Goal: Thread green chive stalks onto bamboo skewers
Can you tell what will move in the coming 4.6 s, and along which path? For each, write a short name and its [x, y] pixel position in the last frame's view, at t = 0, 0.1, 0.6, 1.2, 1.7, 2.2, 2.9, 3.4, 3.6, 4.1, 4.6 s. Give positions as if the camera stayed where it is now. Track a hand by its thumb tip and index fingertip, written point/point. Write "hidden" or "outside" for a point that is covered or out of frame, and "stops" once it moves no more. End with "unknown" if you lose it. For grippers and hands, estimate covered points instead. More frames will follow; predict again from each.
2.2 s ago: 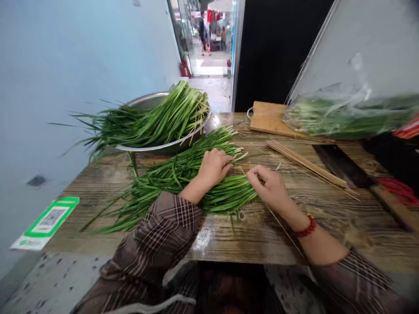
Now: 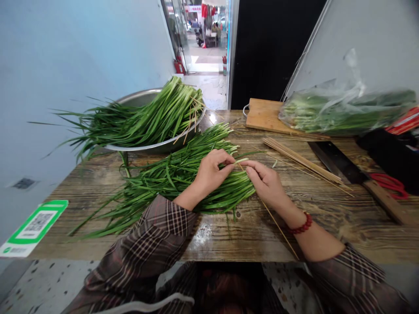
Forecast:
left hand: [233, 165]/[235, 167] [234, 165]/[235, 167] [239, 171]/[241, 175] [221, 160]/[225, 160] [218, 162]/[220, 165] [227, 160]/[230, 161] [231, 164]/[235, 165] [232, 167]/[237, 169] [234, 169]/[241, 172] [218, 159]/[221, 161] [217, 160]/[218, 163]
right hand: [248, 170]/[240, 165] [248, 170]/[242, 159] [247, 170]/[244, 169] [245, 170]/[244, 171] [245, 171]/[243, 172] [246, 170]/[239, 168] [246, 171]/[237, 167] [247, 170]/[245, 153] [247, 170]/[243, 156] [245, 170]/[242, 170] [244, 172]/[241, 171]

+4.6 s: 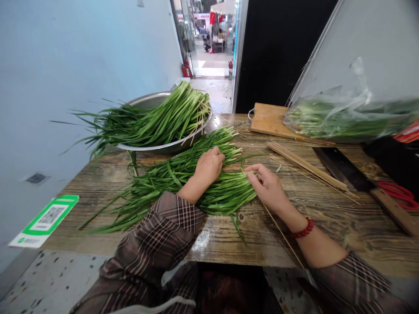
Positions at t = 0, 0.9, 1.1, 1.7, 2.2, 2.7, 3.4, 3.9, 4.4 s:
bamboo skewer: [272, 216] [270, 215] [270, 214] [270, 214] [270, 214] [270, 214] [270, 214] [273, 213] [257, 174]
bunch of green chives: [219, 194] [220, 193] [220, 194] [220, 194] [220, 193] [219, 194] [220, 194] [219, 195] [211, 183]
left hand: [221, 162]/[222, 165] [231, 165]/[233, 164] [233, 167]/[237, 167] [233, 166]/[237, 167] [234, 166]/[238, 167] [235, 167]/[238, 168] [237, 170]/[240, 171] [248, 173]/[244, 180] [231, 153]/[223, 164]
right hand: [249, 174]/[245, 173] [249, 174]/[244, 170] [250, 174]/[244, 171] [250, 174]/[244, 171] [251, 173]/[244, 170] [251, 172]/[247, 165] [251, 173]/[248, 163] [253, 169]/[248, 166] [253, 175]/[246, 174]

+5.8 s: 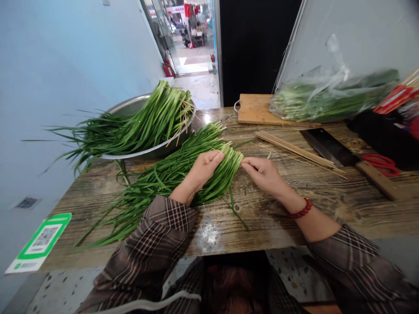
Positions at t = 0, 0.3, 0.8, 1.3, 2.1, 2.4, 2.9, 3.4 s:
bamboo skewer: [250, 165] [248, 162] [240, 160] [318, 96] outside hidden hidden hidden
bunch of green chives: [209, 181] [208, 182] [209, 187] [223, 148] [231, 104] [263, 111] [192, 156] [255, 62]
left hand: [228, 154]/[225, 165] [225, 154]/[225, 161] [226, 160]/[226, 159] [186, 164]/[191, 163] [193, 149]/[200, 128] [191, 176]/[198, 151] [297, 136]/outside [222, 123]/[224, 32]
right hand: [242, 165]/[237, 170] [246, 163]/[242, 163] [222, 155]/[226, 156] [273, 65]/[274, 83] unknown

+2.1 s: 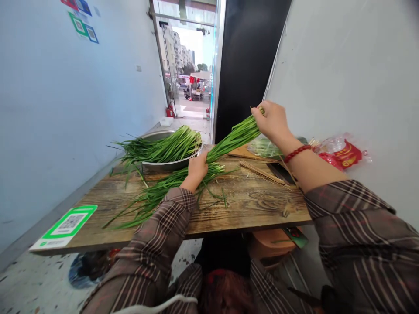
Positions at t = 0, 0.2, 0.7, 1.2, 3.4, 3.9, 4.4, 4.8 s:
bamboo skewer: [268, 122] [286, 120] [260, 129] [289, 157] hidden hidden hidden hidden
bunch of green chives: [230, 141] [244, 144] [215, 158] [241, 131] [176, 141] stops
left hand: [206, 162]/[212, 151] [202, 179]/[208, 165] [254, 151]/[237, 116] [232, 144]/[235, 125] [216, 209]/[222, 198] [195, 181]/[193, 183] [200, 183]/[200, 181] [224, 175]/[225, 175]
right hand: [252, 107]/[255, 115] [265, 105]/[269, 112] [239, 114]/[244, 118] [268, 98]/[263, 111] [248, 175]/[245, 175] [251, 175]/[249, 174] [249, 172]/[248, 173] [254, 163]/[253, 163]

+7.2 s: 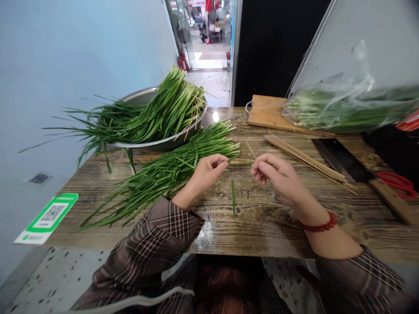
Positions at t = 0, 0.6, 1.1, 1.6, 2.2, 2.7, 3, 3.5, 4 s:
bamboo skewer: [272, 183] [267, 203] [267, 204] [268, 203] [269, 205] [268, 204] [268, 202] [271, 202] [273, 197]
thin green chive stalk: [193, 179] [195, 177] [196, 177] [196, 179] [197, 181] [210, 183] [211, 183] [212, 181] hidden
left hand: [229, 164]/[229, 165] [231, 165]/[231, 165] [232, 165]/[231, 166] [229, 167]/[233, 165] [231, 168]/[234, 169] [221, 161]/[225, 160] [220, 166]/[220, 169] [220, 159]/[222, 154] [217, 162]/[218, 164]
right hand: [255, 164]/[254, 171] [242, 176]/[233, 167] [244, 177]/[233, 167] [244, 176]/[237, 162] [245, 177]/[240, 152] [242, 177]/[237, 170] [242, 177]/[237, 170] [245, 173]/[240, 167] [251, 169]/[246, 157]

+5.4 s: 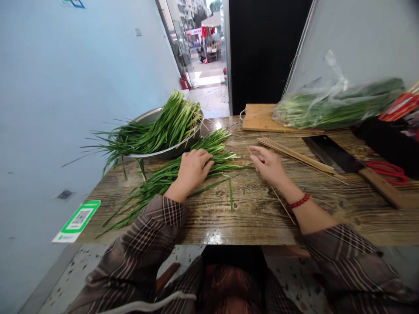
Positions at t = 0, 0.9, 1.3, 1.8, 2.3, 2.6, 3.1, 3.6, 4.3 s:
bamboo skewer: [270, 186] [271, 185] [270, 186] [262, 191] [258, 196] stops
left hand: [213, 162]/[214, 159] [234, 164]/[233, 167] [229, 165]/[230, 166] [225, 159]/[225, 161] [225, 162]/[228, 162] [226, 163]/[228, 164] [227, 163]/[228, 165] [228, 166]/[229, 167] [228, 167]/[228, 169]
right hand: [252, 157]/[248, 150] [251, 157]/[248, 149] [251, 157]/[247, 150] [241, 170]/[233, 160] [238, 174]/[230, 165] [238, 175]/[229, 165] [239, 175]/[229, 165] [237, 175]/[230, 167] [237, 174]/[233, 157]

